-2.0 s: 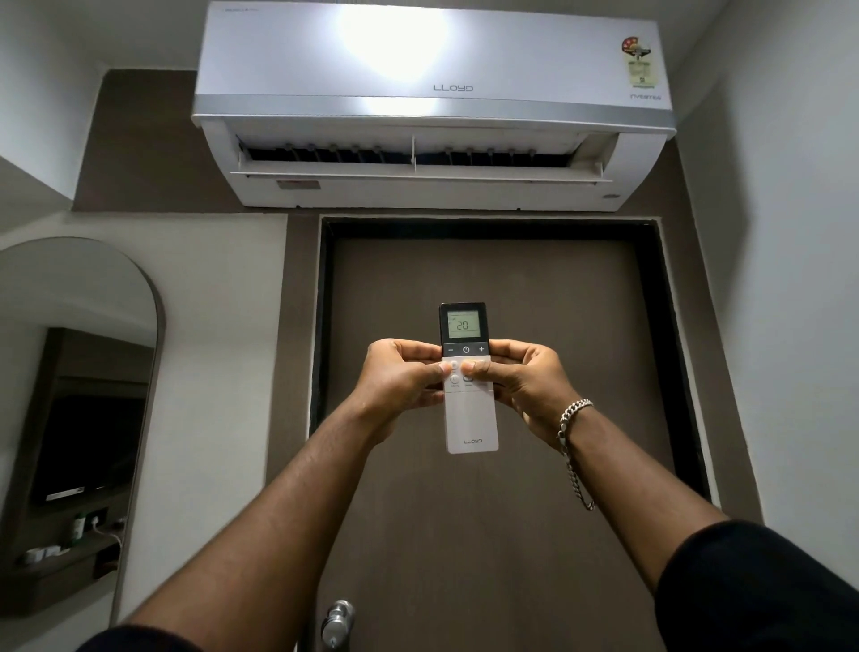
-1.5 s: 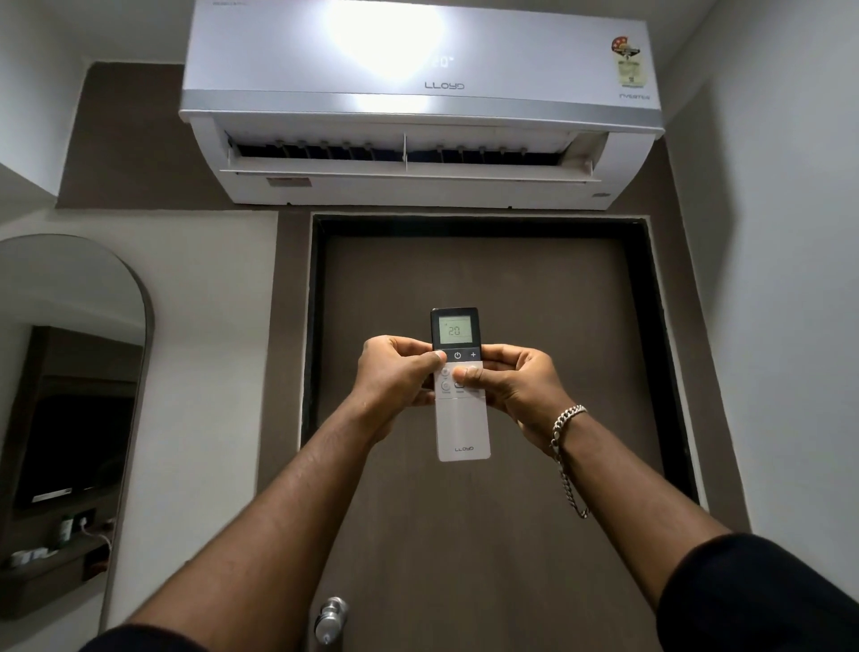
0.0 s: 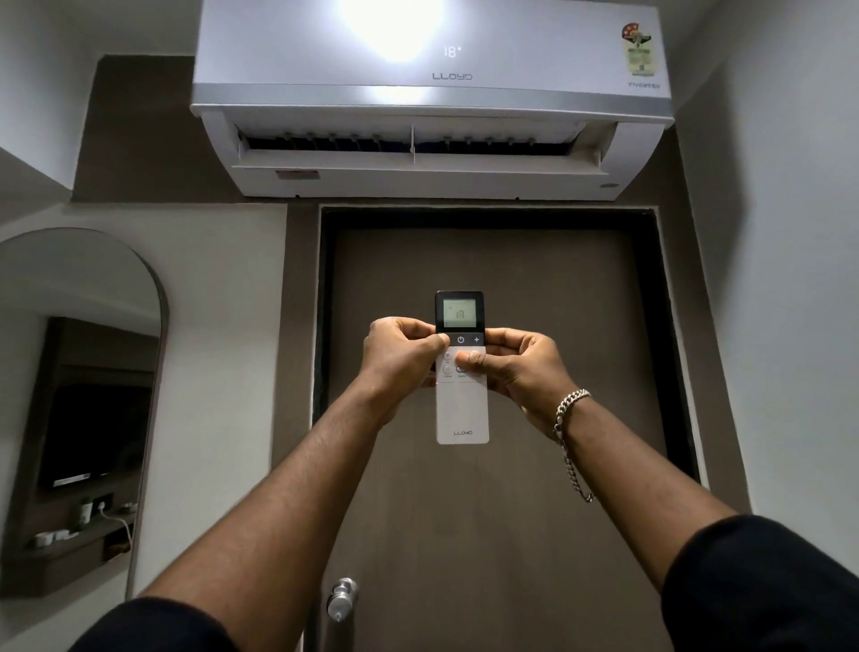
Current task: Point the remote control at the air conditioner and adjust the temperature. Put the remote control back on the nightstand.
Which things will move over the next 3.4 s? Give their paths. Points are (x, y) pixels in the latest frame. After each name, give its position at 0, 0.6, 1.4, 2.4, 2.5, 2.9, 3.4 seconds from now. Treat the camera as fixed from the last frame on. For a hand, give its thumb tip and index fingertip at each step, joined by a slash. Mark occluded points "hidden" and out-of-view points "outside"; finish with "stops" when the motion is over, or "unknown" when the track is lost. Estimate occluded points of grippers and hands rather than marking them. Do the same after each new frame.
white and black remote control: (460, 368) (468, 365) (485, 384) outside outside hidden hidden
left hand: (446, 332)/(438, 339) (451, 333)/(444, 338) (469, 357)/(464, 353) outside outside unknown
right hand: (460, 361)/(468, 340) (467, 355)/(472, 335) (484, 374)/(488, 356) outside outside unknown

